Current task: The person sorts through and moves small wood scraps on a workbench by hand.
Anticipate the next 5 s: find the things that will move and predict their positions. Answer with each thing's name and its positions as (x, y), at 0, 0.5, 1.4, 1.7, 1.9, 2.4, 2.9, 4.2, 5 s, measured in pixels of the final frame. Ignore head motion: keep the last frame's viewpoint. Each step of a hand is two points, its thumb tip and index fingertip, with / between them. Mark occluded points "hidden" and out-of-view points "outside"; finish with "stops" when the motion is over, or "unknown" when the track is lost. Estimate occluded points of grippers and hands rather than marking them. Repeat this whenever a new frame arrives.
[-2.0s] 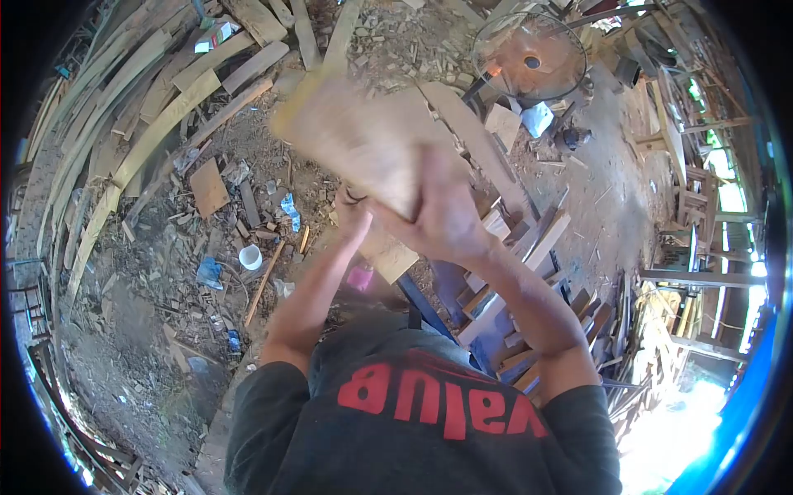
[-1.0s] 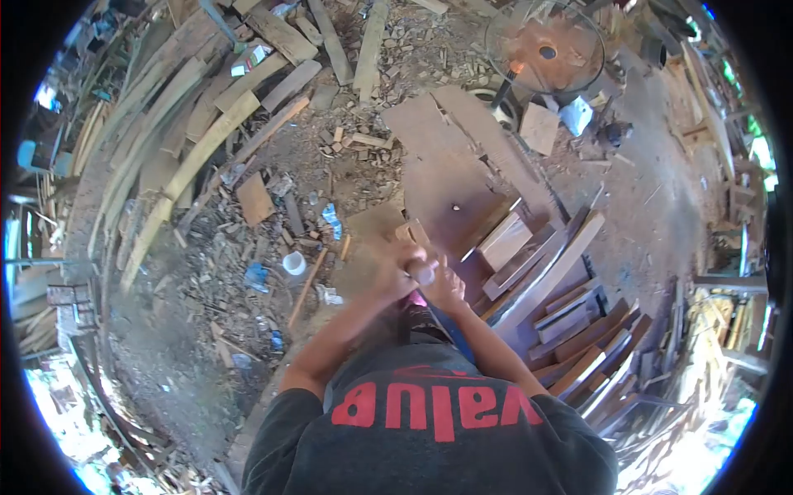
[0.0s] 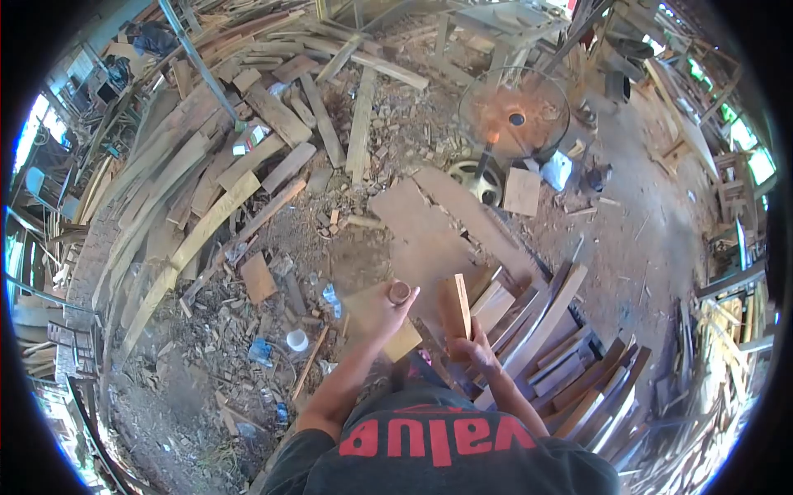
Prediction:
rectangular wooden block (mallet): (455, 309) (559, 284) (480, 290) (466, 301) (466, 304) (519, 270) (523, 251) (401, 340) (423, 342)
chisel with round wooden handle: (398, 293) (430, 291) (415, 295) (369, 293) (335, 301) (368, 287) (416, 283) (323, 299) (353, 283)
left hand: (417, 291)/(404, 294) (434, 286)/(424, 289) (419, 294)/(412, 292) (386, 285)/(378, 289) (355, 288)/(348, 293) (385, 276)/(382, 286) (420, 277)/(412, 284) (340, 283)/(337, 291) (376, 283)/(363, 280)
right hand: (453, 340)/(457, 318) (510, 307)/(536, 275) (471, 329)/(482, 305) (458, 336)/(471, 315) (458, 341)/(469, 320) (474, 319)/(488, 280) (480, 292)/(505, 253) (419, 367)/(429, 347) (431, 367)/(444, 348)

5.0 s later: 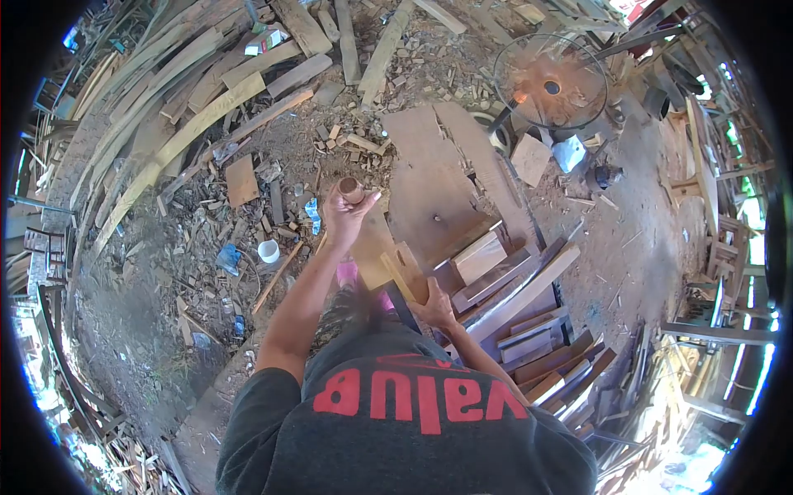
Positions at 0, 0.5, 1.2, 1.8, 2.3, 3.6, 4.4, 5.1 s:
rectangular wooden block (mallet): (406, 273) (423, 217) (427, 152) (354, 148) (408, 237) (390, 267) (408, 132) (405, 208)
chisel with round wooden handle: (351, 191) (353, 192) (368, 189) (369, 195) (342, 180) (357, 194) (365, 197) (357, 191)
left hand: (377, 197)/(362, 189) (377, 194)/(362, 191) (386, 197)/(375, 182) (378, 197)/(370, 180) (364, 182)/(357, 184) (380, 198)/(368, 198) (383, 206)/(367, 188) (375, 192)/(368, 188)
right hand: (409, 303)/(427, 286) (423, 255)/(444, 237) (394, 215)/(429, 166) (379, 216)/(406, 167) (411, 261)/(431, 242) (400, 296)/(414, 277) (405, 206)/(437, 148) (410, 252)/(432, 218)

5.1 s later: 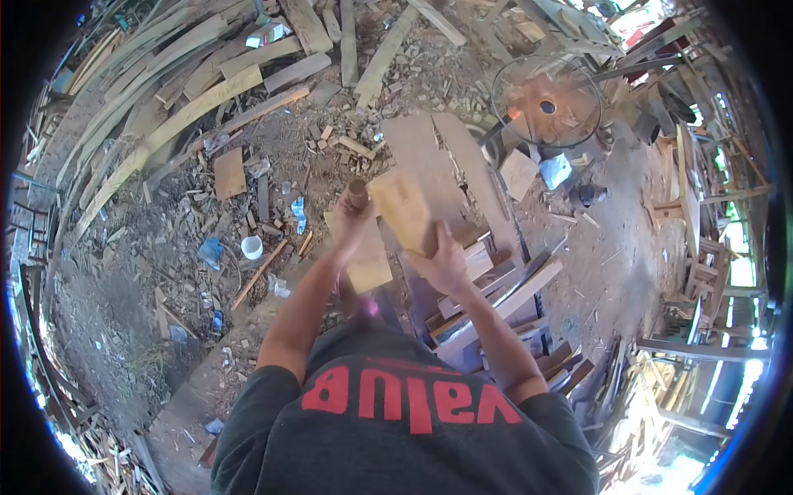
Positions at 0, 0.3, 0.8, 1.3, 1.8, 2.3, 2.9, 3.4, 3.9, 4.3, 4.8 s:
rectangular wooden block (mallet): (405, 213) (394, 264) (383, 268) (382, 268) (384, 271) (448, 166) (373, 190) (411, 229) (386, 275) stops
chisel with round wooden handle: (357, 193) (344, 195) (349, 204) (351, 205) (352, 206) (354, 207) (349, 204) (347, 202) (332, 203) (341, 207) (350, 210)
left hand: (374, 196)/(368, 191) (369, 197)/(361, 199) (376, 209)/(365, 208) (376, 209)/(364, 208) (375, 212)/(365, 208) (372, 211)/(363, 207) (364, 216)/(359, 206) (366, 209)/(359, 202) (359, 205)/(348, 203) (362, 213)/(352, 208) (370, 218)/(359, 212)
right hand: (407, 256)/(429, 225) (397, 294)/(417, 273) (389, 297)/(402, 277) (389, 299)/(402, 278) (390, 298)/(403, 278) (433, 218)/(473, 182) (391, 242)/(415, 197) (404, 264)/(428, 243) (393, 302)/(407, 285) stops

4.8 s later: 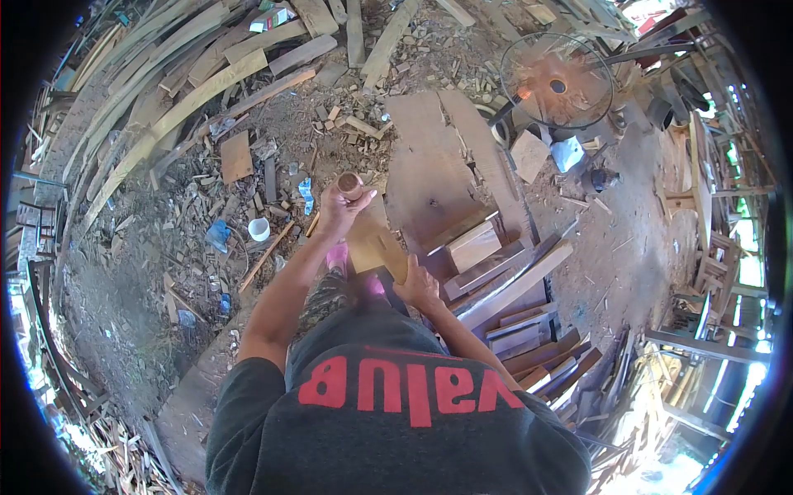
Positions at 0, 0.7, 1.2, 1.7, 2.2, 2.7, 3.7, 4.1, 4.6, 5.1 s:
rectangular wooden block (mallet): (392, 256) (435, 118) (371, 150) (375, 187) (399, 261) (382, 255) stops
chisel with round wooden handle: (351, 186) (357, 187) (349, 186) (343, 183) (343, 175) (341, 171) (331, 168) stops
left hand: (371, 194)/(360, 188) (375, 196)/(367, 189) (363, 186)/(357, 176) (366, 179)/(358, 174) (364, 182)/(356, 182) (364, 177)/(352, 178) (356, 175)/(344, 176) (357, 179)/(344, 179) (356, 179)/(345, 174) (355, 175)/(339, 183)
right hand: (398, 283)/(411, 264) (410, 188)/(456, 128) (366, 209)/(396, 162) (389, 225)/(410, 191) (398, 290)/(421, 273) (380, 283)/(400, 265) stops

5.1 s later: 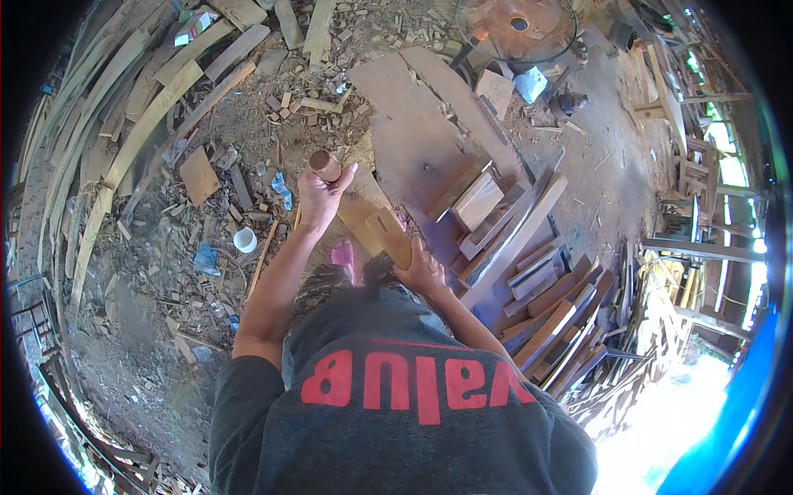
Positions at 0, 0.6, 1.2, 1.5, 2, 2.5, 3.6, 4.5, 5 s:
rectangular wooden block (mallet): (389, 238) (412, 199) (350, 85) (339, 115) (406, 199) (390, 242) (414, 221) (409, 142) (389, 107)
chisel with round wooden handle: (323, 165) (326, 163) (338, 168) (338, 168) (337, 168) (311, 168) (327, 178) (337, 179) (339, 178)
left hand: (351, 163)/(337, 177) (353, 163)/(339, 169) (351, 174)/(344, 169) (352, 178)/(339, 168) (356, 172)/(341, 162) (346, 162)/(332, 158) (352, 180)/(339, 180) (360, 180)/(348, 178) (355, 184)/(348, 181)
right hand: (395, 269)/(415, 239) (409, 232)/(432, 210) (357, 198)/(401, 116) (367, 207)/(397, 148) (408, 237)/(430, 210) (397, 273)/(413, 246) (416, 266)/(420, 234) (416, 224)/(439, 169) (383, 218)/(434, 132)

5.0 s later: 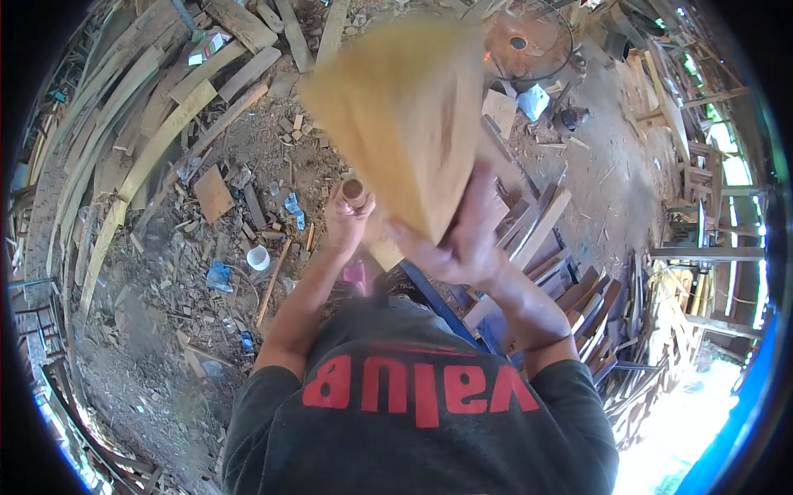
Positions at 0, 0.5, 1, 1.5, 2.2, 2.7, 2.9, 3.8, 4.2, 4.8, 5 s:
rectangular wooden block (mallet): (403, 124) (375, 199) (408, 248) (444, 250) (476, 267) (497, 266) (509, 268) (461, 273) (467, 261) (481, 262) (495, 246)
chisel with round wooden handle: (354, 193) (350, 209) (322, 184) (351, 206) (434, 261) (437, 261) (438, 265) (431, 248) stops
left hand: (369, 198)/(363, 195) (370, 203)/(361, 196) (358, 180)/(347, 179) (373, 211)/(368, 203) (427, 263)/(441, 251) (442, 256)/(441, 251) (443, 258)/(442, 253) (445, 247)/(437, 244) (441, 239)/(431, 236) (439, 245)/(430, 241) (438, 251)/(431, 245)
right hand: (399, 217)/(440, 144) (402, 245)/(416, 211) (413, 279)/(431, 252) (441, 278)/(445, 268) (472, 296)/(469, 273) (485, 296)/(491, 270) (491, 303)/(499, 274) (460, 304)/(479, 274) (468, 293)/(486, 264) (470, 293)/(478, 268) (484, 282)/(491, 256)

